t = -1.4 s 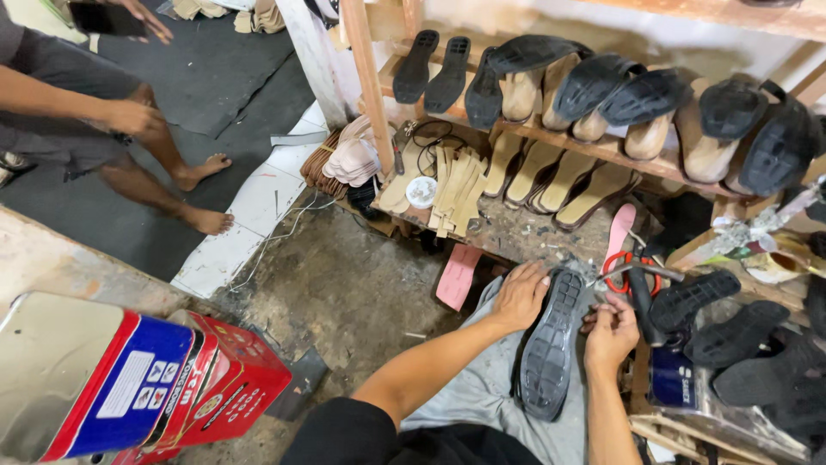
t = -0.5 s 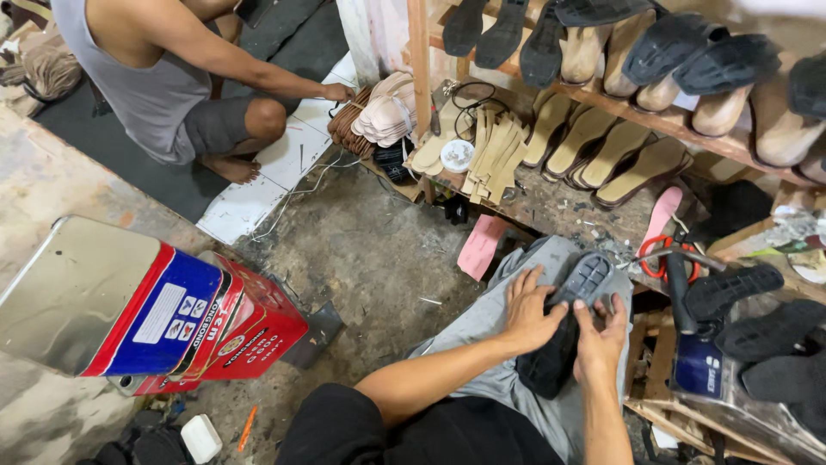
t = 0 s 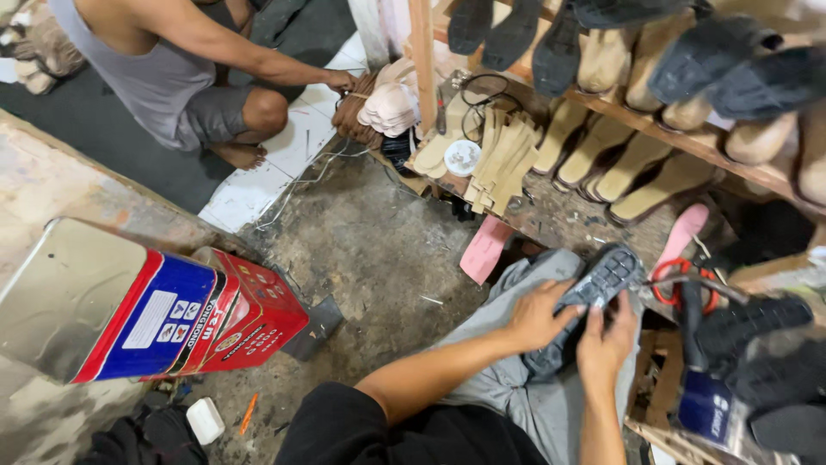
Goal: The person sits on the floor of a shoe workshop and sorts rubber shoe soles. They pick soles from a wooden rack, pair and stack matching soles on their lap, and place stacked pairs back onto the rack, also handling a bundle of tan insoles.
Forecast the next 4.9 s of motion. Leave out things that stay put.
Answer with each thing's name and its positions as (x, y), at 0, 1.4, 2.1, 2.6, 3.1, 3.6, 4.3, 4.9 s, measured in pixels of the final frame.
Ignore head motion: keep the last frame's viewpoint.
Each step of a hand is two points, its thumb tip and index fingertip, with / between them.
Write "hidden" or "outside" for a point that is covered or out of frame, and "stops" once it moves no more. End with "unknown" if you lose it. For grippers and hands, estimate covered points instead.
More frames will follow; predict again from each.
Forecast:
left hand: (578, 311)/(572, 280) (506, 305)/(510, 286) (518, 316)/(524, 289) (515, 317)/(521, 288) (515, 315)/(521, 287) (515, 316)/(522, 287) (518, 308)/(523, 284) (547, 276)/(550, 258)
right hand: (595, 305)/(627, 289) (620, 307)/(649, 293) (628, 292)/(645, 284) (623, 292)/(638, 280) stops

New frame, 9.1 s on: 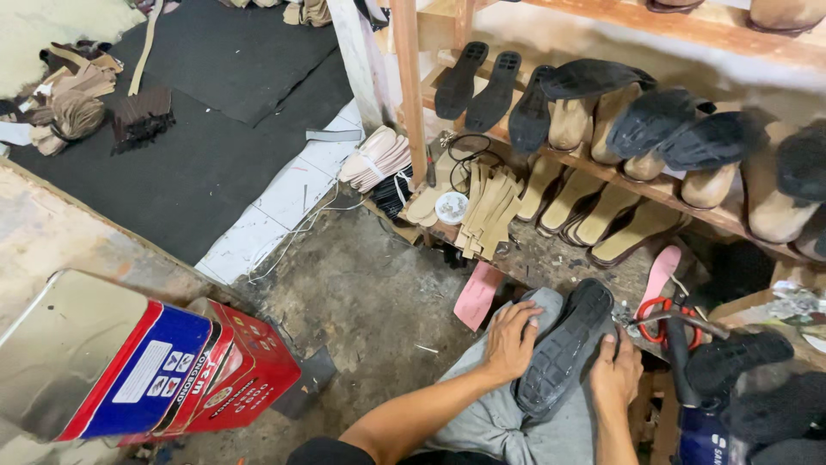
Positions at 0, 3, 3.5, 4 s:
right hand: (609, 338)/(621, 325) (604, 340)/(619, 326) (604, 339)/(620, 325) (622, 301)/(658, 278)

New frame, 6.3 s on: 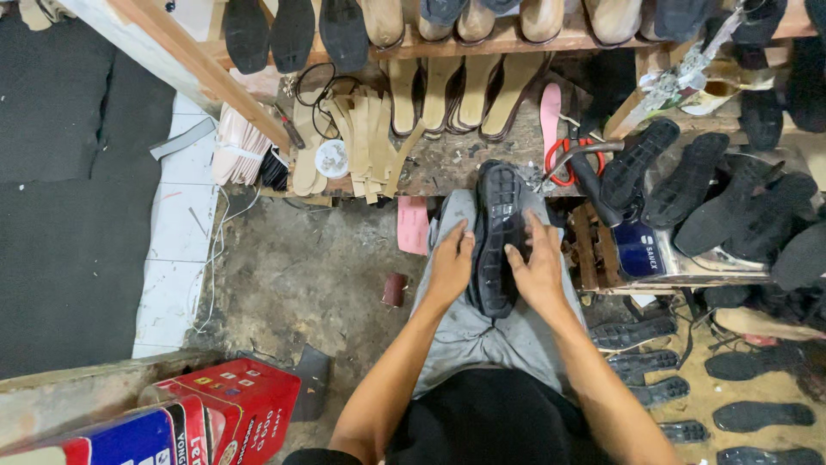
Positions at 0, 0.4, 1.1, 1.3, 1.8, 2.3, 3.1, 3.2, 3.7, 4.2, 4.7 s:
stack of black rubber soles: (498, 239) (508, 235) (509, 240) (504, 236) (502, 227) (519, 253) (512, 250) (509, 256) (506, 246) (453, 233) (312, 168)
left hand: (468, 234)/(465, 220) (505, 226)/(484, 216) (492, 241)/(485, 222) (486, 235)/(484, 223) (507, 234)/(490, 210) (523, 259)/(491, 241) (526, 246)/(488, 235) (525, 249)/(489, 239) (513, 238)/(484, 225) (448, 219)/(451, 204) (300, 157)/(300, 145)
right hand: (510, 245)/(527, 212) (512, 248)/(538, 218) (510, 261)/(544, 221) (485, 258)/(529, 213) (525, 237)/(556, 192) (541, 221)/(519, 219) (534, 214)/(512, 209) (533, 218)/(511, 214) (515, 210)/(501, 208) (512, 202)/(514, 173) (523, 230)/(538, 199)

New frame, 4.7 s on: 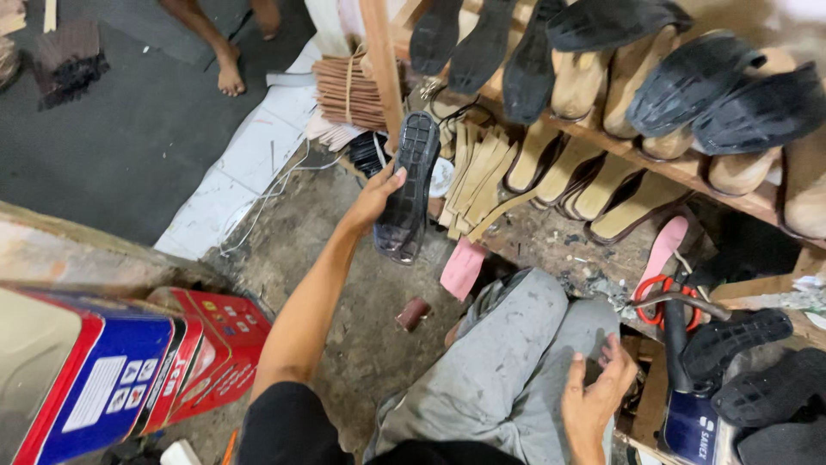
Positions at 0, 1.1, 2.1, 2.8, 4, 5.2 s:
stack of black rubber soles: (408, 189) (422, 128) (421, 134) (420, 133) (414, 150) (414, 150)
left hand: (403, 173)/(406, 159) (439, 183)/(408, 135) (427, 187)/(401, 139) (426, 181)/(396, 143) (516, 382)/(534, 345) (481, 377)/(490, 345)
right hand: (579, 359)/(612, 338) (573, 350)/(603, 332) (571, 351)/(604, 329) (571, 351)/(604, 329) (563, 362)/(609, 341) (598, 383)/(628, 364)

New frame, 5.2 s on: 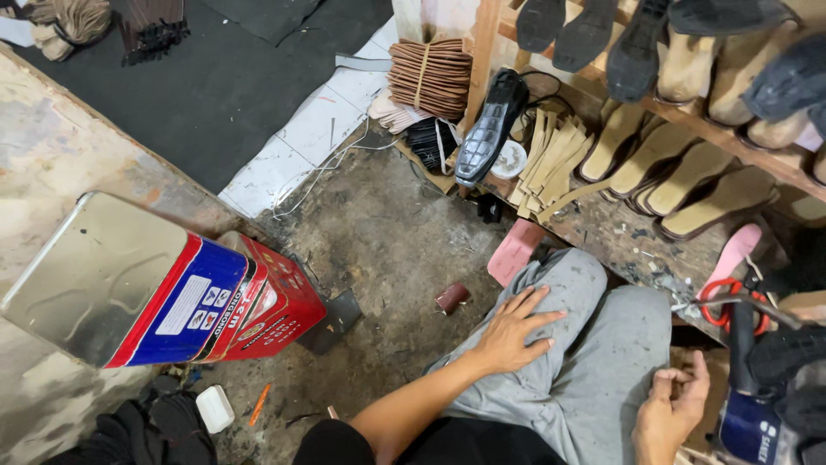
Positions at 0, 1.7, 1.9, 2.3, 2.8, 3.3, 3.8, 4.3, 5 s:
tied bundle of tan insoles: (429, 76) (432, 79) (429, 85) (411, 80) (350, 186) (509, 306) (621, 346) (628, 356) (635, 381)
left hand: (549, 346)/(562, 316) (437, 74)/(419, 72) (438, 73)/(423, 89) (400, 90)/(402, 99) (326, 225)/(332, 229) (472, 248)/(479, 257) (530, 271)/(549, 281) (543, 354)/(545, 348) (603, 397)/(623, 335)

